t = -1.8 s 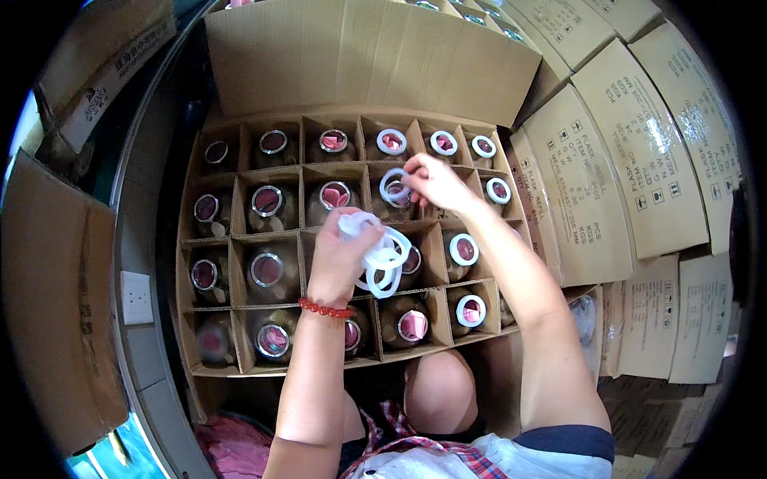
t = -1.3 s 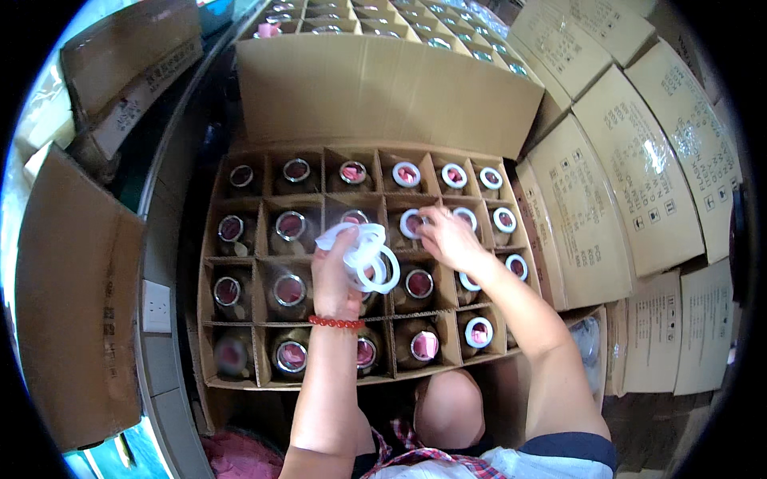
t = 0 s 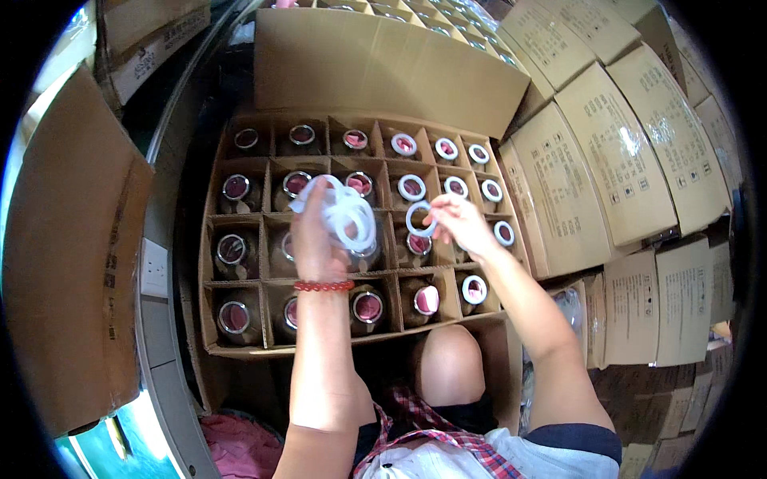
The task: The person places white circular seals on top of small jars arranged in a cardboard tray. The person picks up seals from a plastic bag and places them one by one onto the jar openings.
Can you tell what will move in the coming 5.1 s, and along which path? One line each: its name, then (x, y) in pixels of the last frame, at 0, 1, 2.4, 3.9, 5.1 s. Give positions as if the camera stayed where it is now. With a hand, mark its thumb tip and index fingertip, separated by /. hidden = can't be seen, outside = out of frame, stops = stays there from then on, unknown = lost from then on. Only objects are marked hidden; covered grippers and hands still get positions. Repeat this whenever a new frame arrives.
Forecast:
bunch of white ring seals: (342, 216) (347, 219) (319, 254) (297, 278) (311, 274)
white ring seal: (421, 219) (418, 242) stops
white ring seal: hidden hidden (443, 266) (423, 306) (423, 306)
left hand: (318, 183)/(326, 182) (327, 183)/(338, 186) (307, 226)/(311, 221) (281, 256)/(293, 251) (294, 252)/(311, 252)
right hand: (433, 212)/(432, 206) (432, 250)/(427, 242) (452, 280)/(454, 273) (374, 320)/(368, 308) (386, 328)/(377, 317)

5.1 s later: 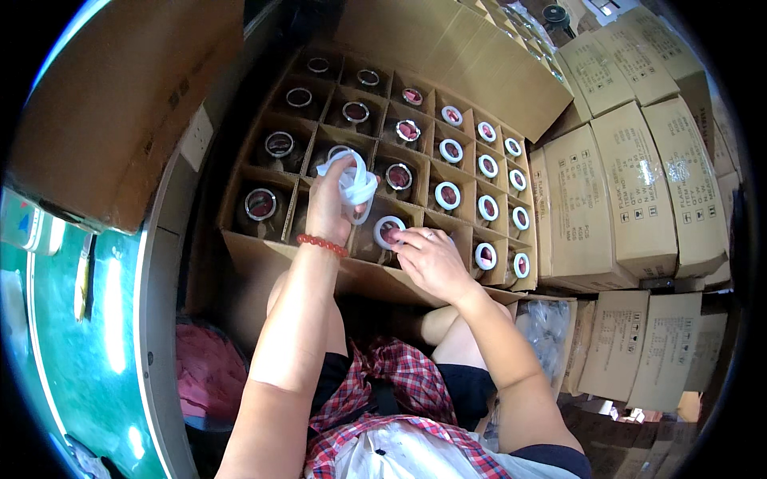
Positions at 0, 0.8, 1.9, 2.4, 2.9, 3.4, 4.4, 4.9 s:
bunch of white ring seals: (352, 182) (351, 185) (358, 182) (363, 175) (366, 182) (358, 195) (375, 200) (359, 189)
white ring seal: hidden hidden hidden (388, 152) (401, 169) (402, 133) (406, 125) (406, 125)
white ring seal: hidden hidden hidden hidden hidden (346, 135) (382, 123) (410, 94)
left hand: (344, 156)/(358, 162) (342, 165)/(349, 158) (343, 151)/(357, 148) (338, 148)/(357, 149) (343, 148)/(359, 163) (343, 148)/(359, 154) (362, 153)/(371, 161) (336, 158)/(350, 162)
right hand: (403, 259)/(398, 246) (411, 187)/(404, 177) (388, 175)/(380, 167) (406, 153)/(398, 150) (427, 171)/(418, 169) (429, 135)/(422, 128) (398, 123)/(388, 122) (414, 110)/(411, 103)

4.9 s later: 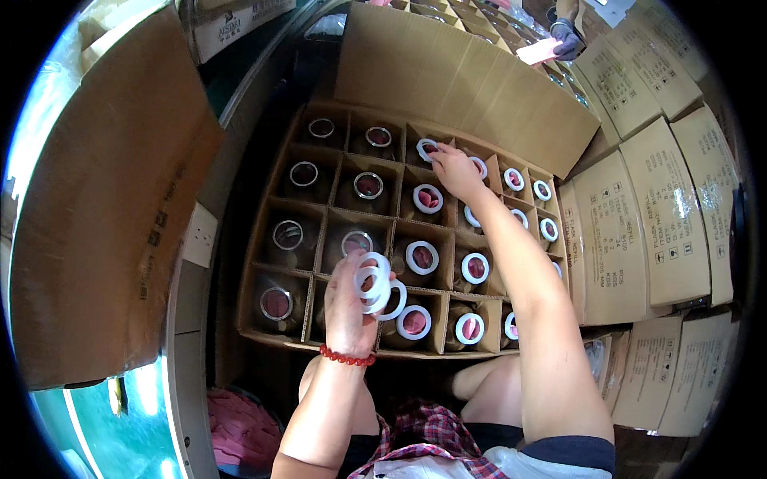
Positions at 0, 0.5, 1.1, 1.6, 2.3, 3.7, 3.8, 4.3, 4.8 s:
bunch of white ring seals: (378, 286) (339, 228) (350, 214) (347, 210) (326, 217) (344, 217) (345, 217) (339, 220) (345, 225)
white ring seal: hidden hidden hidden (353, 206) (361, 172) (380, 139) (379, 139) (373, 134) (373, 134)
white ring seal: hidden hidden hidden hidden hidden (323, 183) (324, 180) (310, 157) (323, 127)
left hand: (350, 255)/(366, 254) (319, 212)/(325, 195) (335, 195)/(335, 188) (331, 190)/(335, 180) (313, 187)/(317, 179) (315, 193)/(326, 190) (316, 192)/(328, 189) (312, 193)/(320, 187) (322, 196)/(331, 191)
right hand: (436, 164)/(432, 155) (451, 162)/(441, 156) (397, 163)/(396, 167) (368, 188)/(366, 194) (380, 178)/(374, 179) (397, 152)/(386, 142) (401, 151)/(386, 139) (337, 156)/(333, 148) (344, 139)/(334, 130)

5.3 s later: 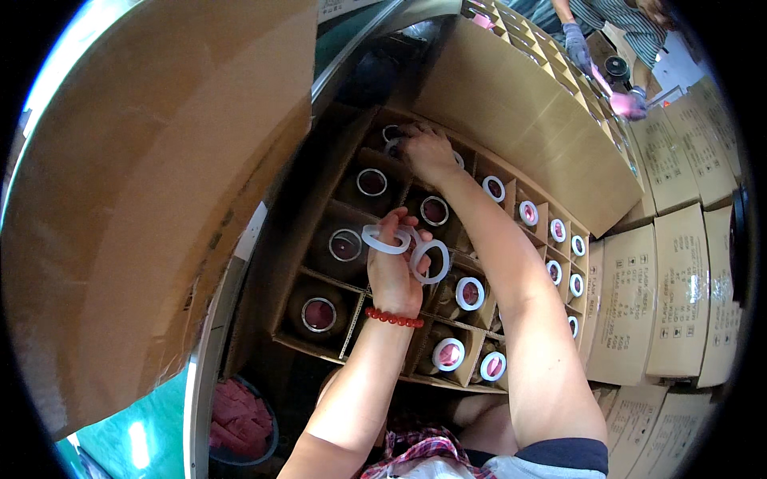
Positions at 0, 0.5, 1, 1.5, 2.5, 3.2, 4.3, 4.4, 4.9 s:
bunch of white ring seals: (406, 250) (409, 250) (408, 250) (410, 253) (425, 254) hidden hidden hidden hidden
white ring seal: (386, 239) (389, 239) (388, 240) (388, 239) (371, 183) stops
white ring seal: hidden hidden hidden hidden (411, 243) (443, 192) (428, 209) stops
white ring seal: (430, 261) (433, 262) (431, 263) (424, 262) (435, 264) (429, 267) (404, 249) stops
left hand: (392, 216)/(400, 212) (394, 217)/(403, 212) (396, 217)/(404, 213) (391, 218)/(395, 214) (401, 225)/(406, 213) (389, 212)/(395, 213) (354, 212)/(366, 208) stops
right hand: (408, 154)/(404, 149) (402, 135)/(404, 124) (411, 156)/(393, 137) (396, 220)/(383, 205) (395, 195)/(383, 186) (460, 194)/(461, 185) (439, 227)/(432, 214) (437, 222)/(432, 210) (450, 237)/(437, 219)

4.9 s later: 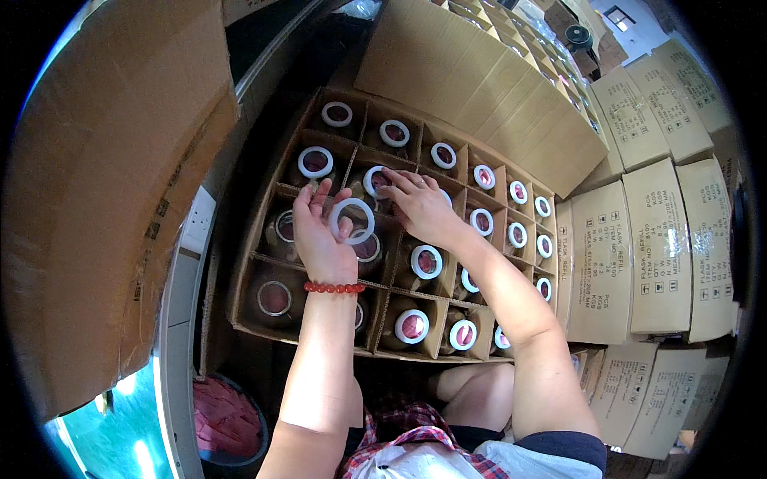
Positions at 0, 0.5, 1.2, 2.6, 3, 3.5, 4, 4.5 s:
white ring seal: (351, 220) (348, 218) (359, 236) (367, 247) stops
small bunch of white ring seals: hidden hidden hidden hidden hidden hidden (278, 339) (263, 349)
white ring seal: hidden hidden hidden hidden hidden hidden (352, 364) (300, 210)
left hand: (300, 190)/(313, 186) (296, 190)/(308, 186) (306, 188)/(311, 187) (42, 185)/(56, 132) unknown
right hand: (402, 207)/(386, 190) (411, 207)/(388, 186) (383, 254)/(377, 241) (397, 251)/(391, 229) (442, 278)/(435, 269) (369, 469)/(352, 424) (379, 360)/(361, 354) (303, 229)/(300, 212)

